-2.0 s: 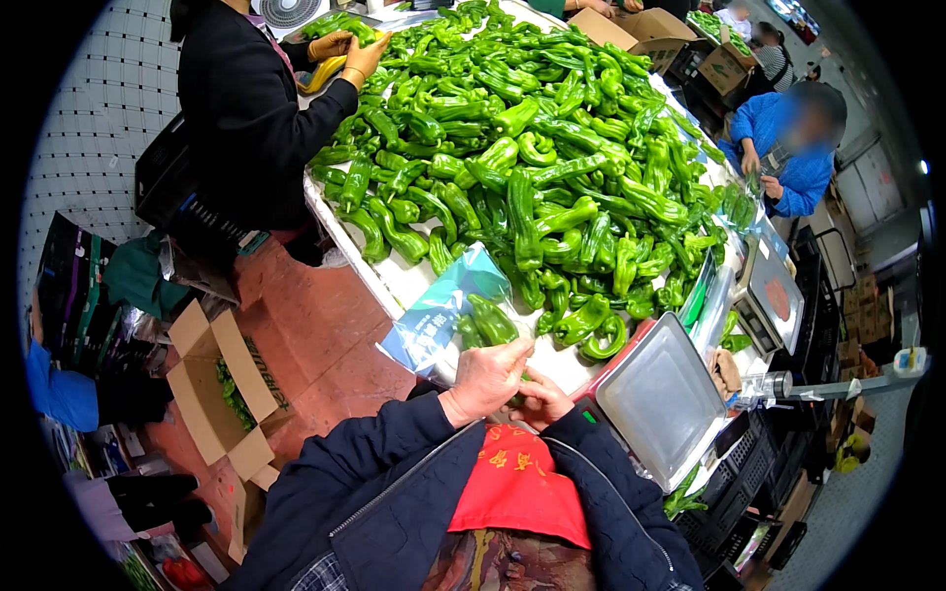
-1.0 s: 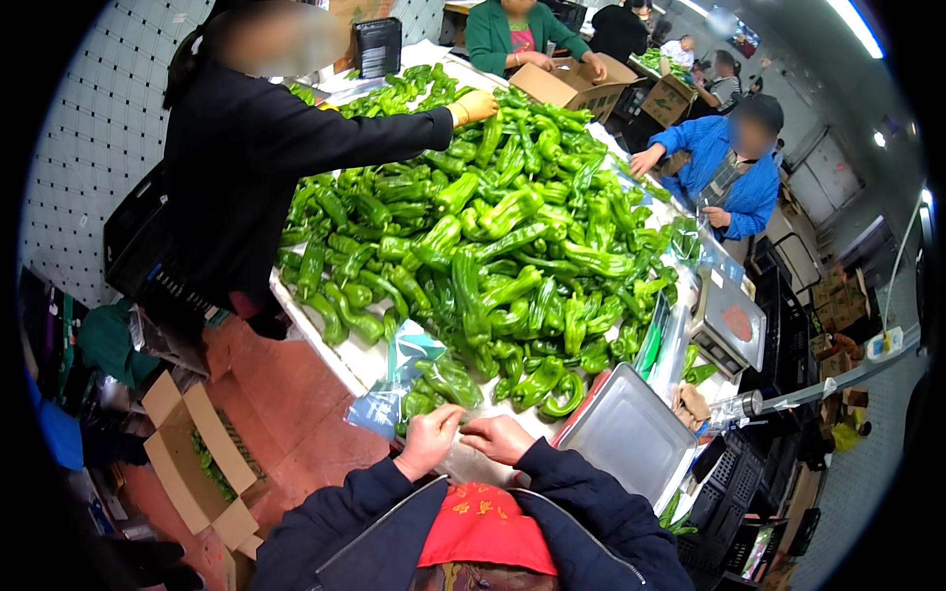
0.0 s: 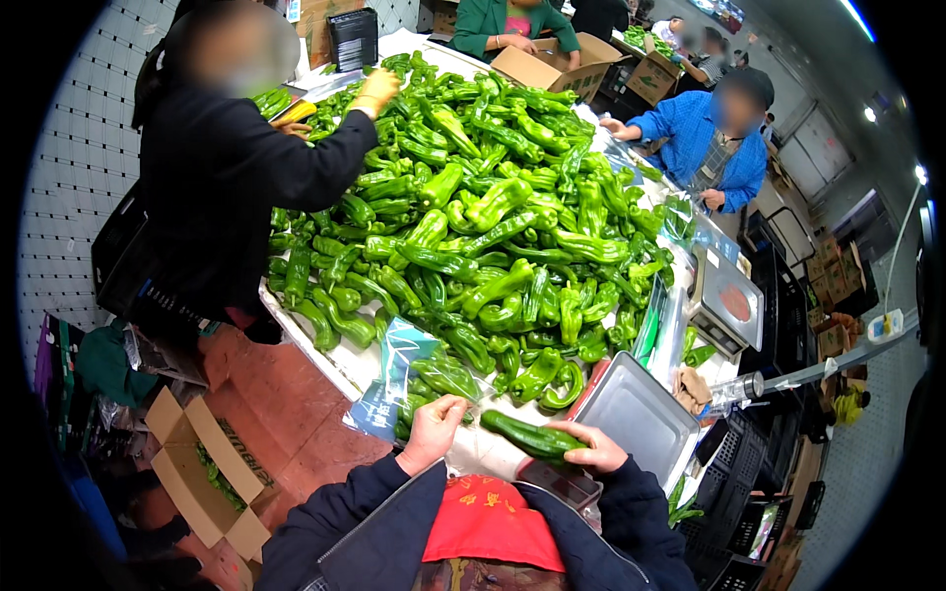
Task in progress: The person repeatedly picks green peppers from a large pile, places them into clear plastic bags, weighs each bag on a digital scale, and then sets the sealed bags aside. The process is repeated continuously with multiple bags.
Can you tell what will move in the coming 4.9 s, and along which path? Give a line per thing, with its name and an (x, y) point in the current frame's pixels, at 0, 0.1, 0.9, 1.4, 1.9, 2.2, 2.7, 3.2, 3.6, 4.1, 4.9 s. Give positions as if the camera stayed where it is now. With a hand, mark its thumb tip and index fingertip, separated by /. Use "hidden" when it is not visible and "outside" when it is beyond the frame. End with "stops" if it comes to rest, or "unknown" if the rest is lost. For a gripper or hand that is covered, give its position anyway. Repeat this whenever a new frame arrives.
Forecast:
clear plastic bag with blue print: (414, 384) (414, 385) (426, 369) (428, 370) (428, 370) (431, 370) (424, 376) (421, 377) (421, 377) (425, 377) (434, 368)
long dark green pepper: (529, 436) (522, 451) (418, 390) (423, 389) (424, 377) hidden hidden hidden hidden hidden (423, 373)
light green pepper: (498, 288) (498, 288) (498, 288) (498, 288) (498, 288) (498, 288) (550, 278) (562, 283) (563, 283) (561, 285) (516, 429)
left hand: (463, 405)/(469, 408) (468, 406)/(473, 407) (478, 414)/(483, 403) (481, 415)/(486, 406) (467, 395)/(470, 389) (467, 395)/(468, 392) (459, 398)/(462, 395) (458, 396)/(460, 395) (458, 397)/(460, 395) (463, 399)/(465, 395) (479, 400)/(482, 396)
right hand: (564, 457)/(546, 425) (554, 467)/(536, 439) (448, 425)/(436, 382) (453, 418)/(445, 379) (492, 378)/(496, 376) (519, 293)/(511, 265) (561, 301)/(568, 286) (560, 314)/(571, 293) (559, 312)/(571, 289) (564, 317)/(574, 289) (533, 446)/(525, 428)

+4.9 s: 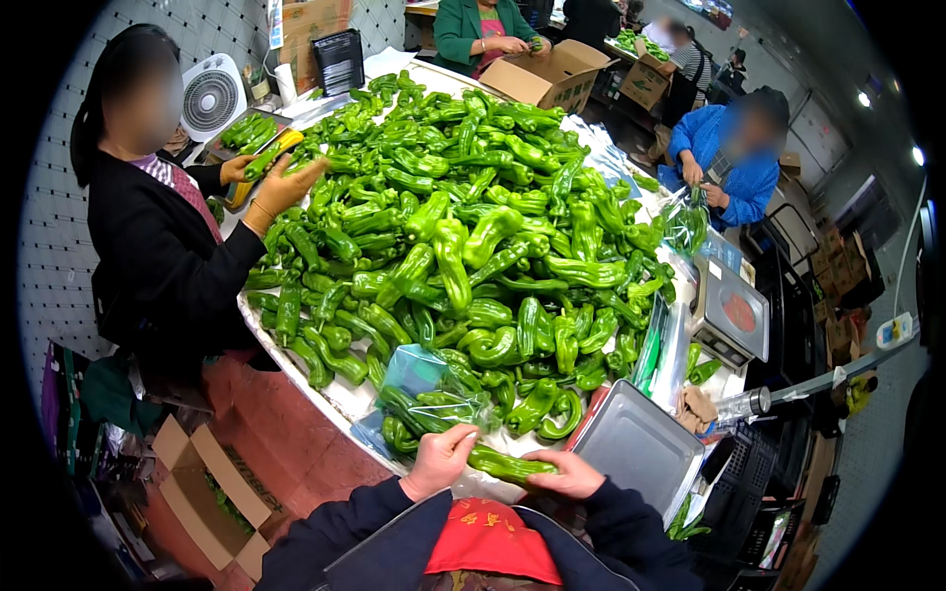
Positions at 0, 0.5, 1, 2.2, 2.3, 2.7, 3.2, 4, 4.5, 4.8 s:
light green pepper: (510, 465) (437, 438) (429, 407) (416, 378) (425, 384) (425, 384) (443, 389) (438, 385) stops
large light green pepper: (451, 266) (451, 266) (451, 266) (460, 322) (450, 370) (517, 480) (546, 485) (444, 410) (422, 410) (433, 410)
left hand: (473, 436)/(476, 432) (488, 453)/(492, 443) (490, 451)/(496, 439) (455, 415)/(468, 394) (463, 396)/(473, 376) (493, 497)/(513, 475) (498, 468)/(492, 450) (485, 457)/(483, 456) stops
right hand: (529, 479)/(521, 461) (482, 460)/(471, 438) (460, 419)/(453, 393) (481, 357)/(481, 328) (464, 410)/(479, 361) (540, 484)/(534, 445) (557, 509)/(569, 490) (465, 443)/(470, 412) (452, 438)/(448, 414) (482, 429)/(490, 402)

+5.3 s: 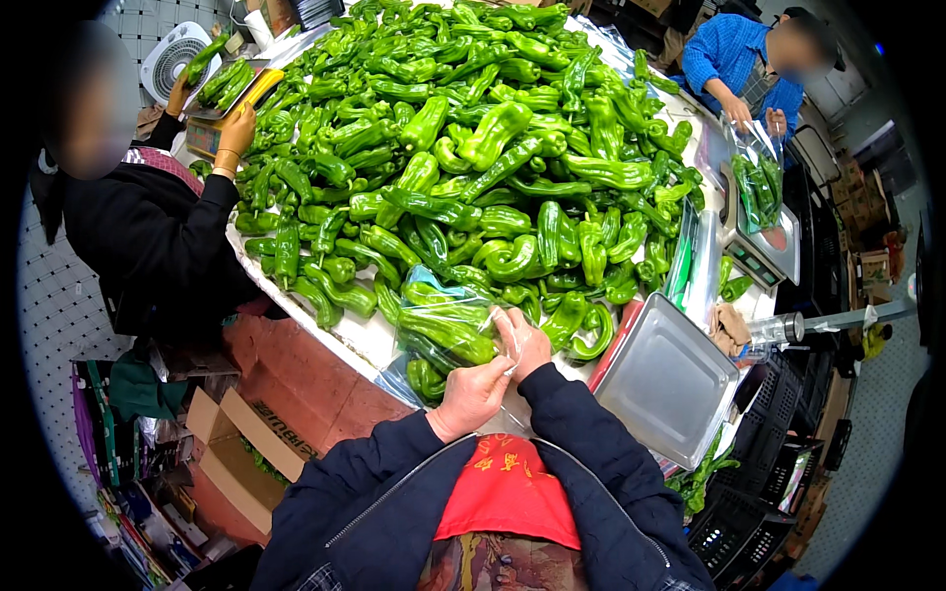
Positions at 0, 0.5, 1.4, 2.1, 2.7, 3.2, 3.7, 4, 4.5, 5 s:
clear plastic bag with blue print: (445, 334) (448, 332) (443, 332) (465, 338) (465, 338) (465, 338) (465, 338) (465, 338) (448, 334) (394, 339)
light green pepper: (448, 303) (455, 306) (454, 307) (586, 434) (622, 464) (740, 478) (722, 446) hidden hidden hidden
large light green pepper: (446, 334) (449, 334) (441, 337) (459, 314) (459, 314) (459, 314) (459, 314) (459, 314) (458, 305) (408, 310)
left hand: (510, 373)/(512, 368) (505, 379)/(511, 371) (499, 379)/(506, 369) (546, 432)/(581, 394) (588, 478)/(607, 452) (576, 446)/(587, 435) (530, 441)/(527, 431) (521, 397)/(510, 378) (478, 356)/(476, 372) (432, 357)/(436, 369)
right hand: (495, 343)/(494, 312) (484, 334)/(495, 313) (466, 338)/(484, 308) (586, 446)/(606, 414) (609, 478)/(639, 449) (718, 489)/(737, 485) (720, 448)/(733, 442) (655, 420)/(655, 409) (492, 383)/(490, 346) (464, 367)/(457, 315)

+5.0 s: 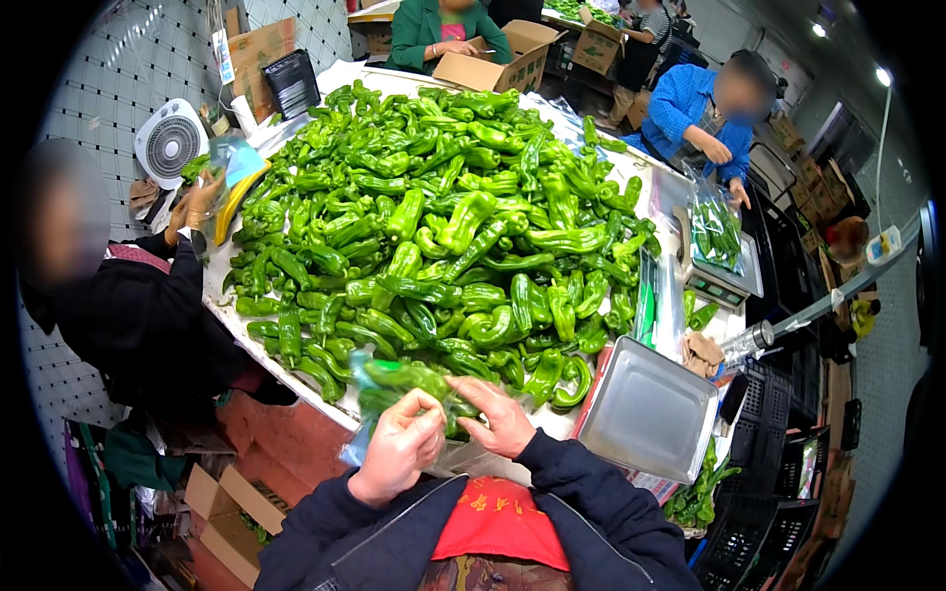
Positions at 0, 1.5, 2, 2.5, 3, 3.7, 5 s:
clear plastic bag with blue print: (399, 402) (399, 411) (395, 426) (425, 424) (663, 393) (670, 405) (656, 407)
large light green pepper: (406, 378) (388, 404) (403, 404) hidden hidden hidden hidden
slender light green pepper: hidden (560, 340) (415, 432) (420, 423) hidden hidden hidden
left hand: (436, 409)/(440, 420) (441, 417)/(442, 412) (454, 435)/(456, 426) (504, 441)/(511, 436) (645, 459)/(675, 441) (629, 426)/(618, 419) (589, 433)/(589, 428)
right hand: (462, 422)/(451, 378) (588, 369)/(581, 341) (464, 448)/(446, 428) (460, 462)/(446, 432) (647, 428)/(676, 405) (664, 443)/(687, 418) (650, 453)/(674, 427)

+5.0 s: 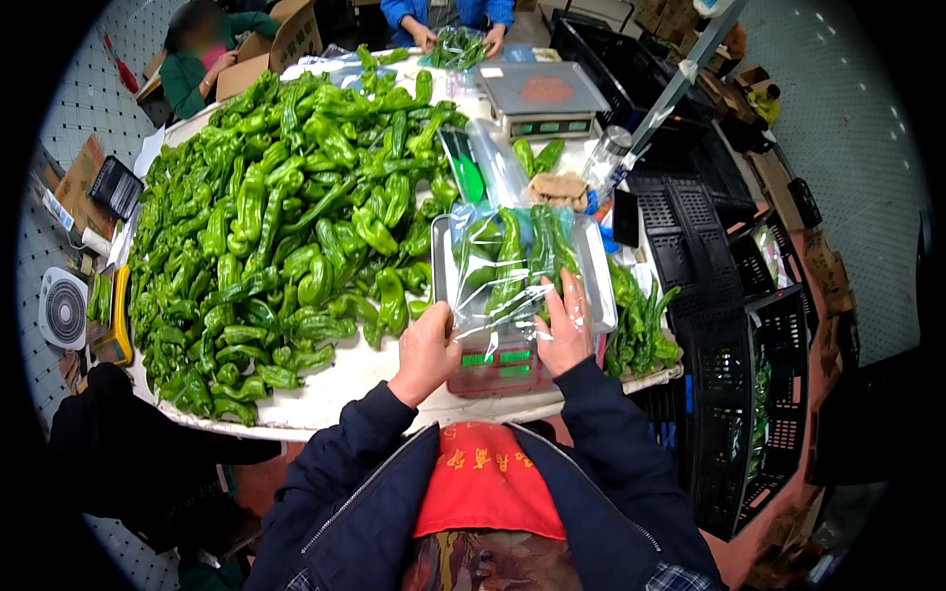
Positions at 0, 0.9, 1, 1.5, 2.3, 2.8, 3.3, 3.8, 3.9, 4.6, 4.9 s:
clear plastic bag with blue print: (514, 270) (518, 285) (517, 284) (521, 291) (522, 289) (530, 259) (519, 288) (516, 282) (513, 289) stops
left hand: (453, 332)/(446, 327) (462, 388)/(453, 399) (462, 389)/(450, 399) (464, 386)/(460, 396) (474, 366)/(455, 312) (449, 263)/(476, 235) (432, 205)/(461, 201) (436, 357)/(438, 320) (435, 366)/(435, 328) (448, 383)/(441, 388) (446, 384)/(446, 383)
right hand: (541, 320)/(546, 282) (592, 347)/(598, 318) (597, 350)/(603, 322) (598, 356)/(611, 326) (589, 348)/(607, 308) (627, 266)/(607, 244) (637, 236)/(616, 218) (582, 351)/(593, 329) (579, 361)/(592, 337) (598, 378)/(611, 356) (547, 389)/(543, 379)

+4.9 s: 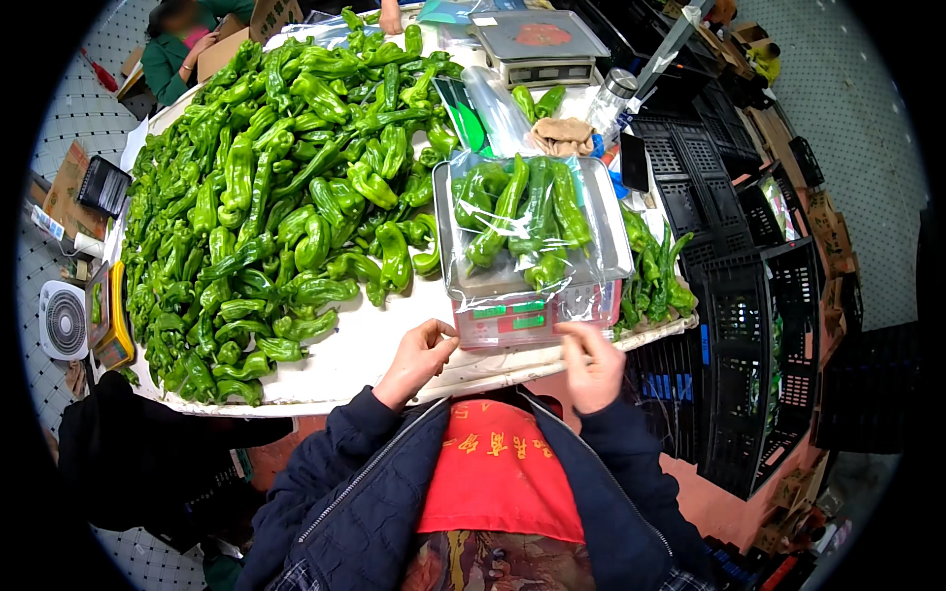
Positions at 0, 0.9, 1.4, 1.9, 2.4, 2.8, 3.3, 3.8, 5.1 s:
clear plastic bag with blue print: (526, 239) (526, 228) (526, 234) (528, 235) (525, 232) (557, 187) (554, 125) (518, 240) (529, 239)
left hand: (457, 340)/(457, 340) (455, 318)/(458, 334) (451, 321)/(445, 337) (453, 315)/(475, 286) (459, 307)/(487, 276) (480, 108)/(507, 106) (468, 31)/(496, 60) (457, 244)/(452, 264) (512, 246)/(487, 199)
right hand: (567, 340)/(562, 329) (454, 342)/(462, 337) (645, 445)/(646, 439) (601, 323)/(609, 280) (594, 301)/(583, 282) (691, 158)/(654, 149) (688, 101)/(658, 97) (599, 272)/(589, 287) (568, 242)/(558, 243)

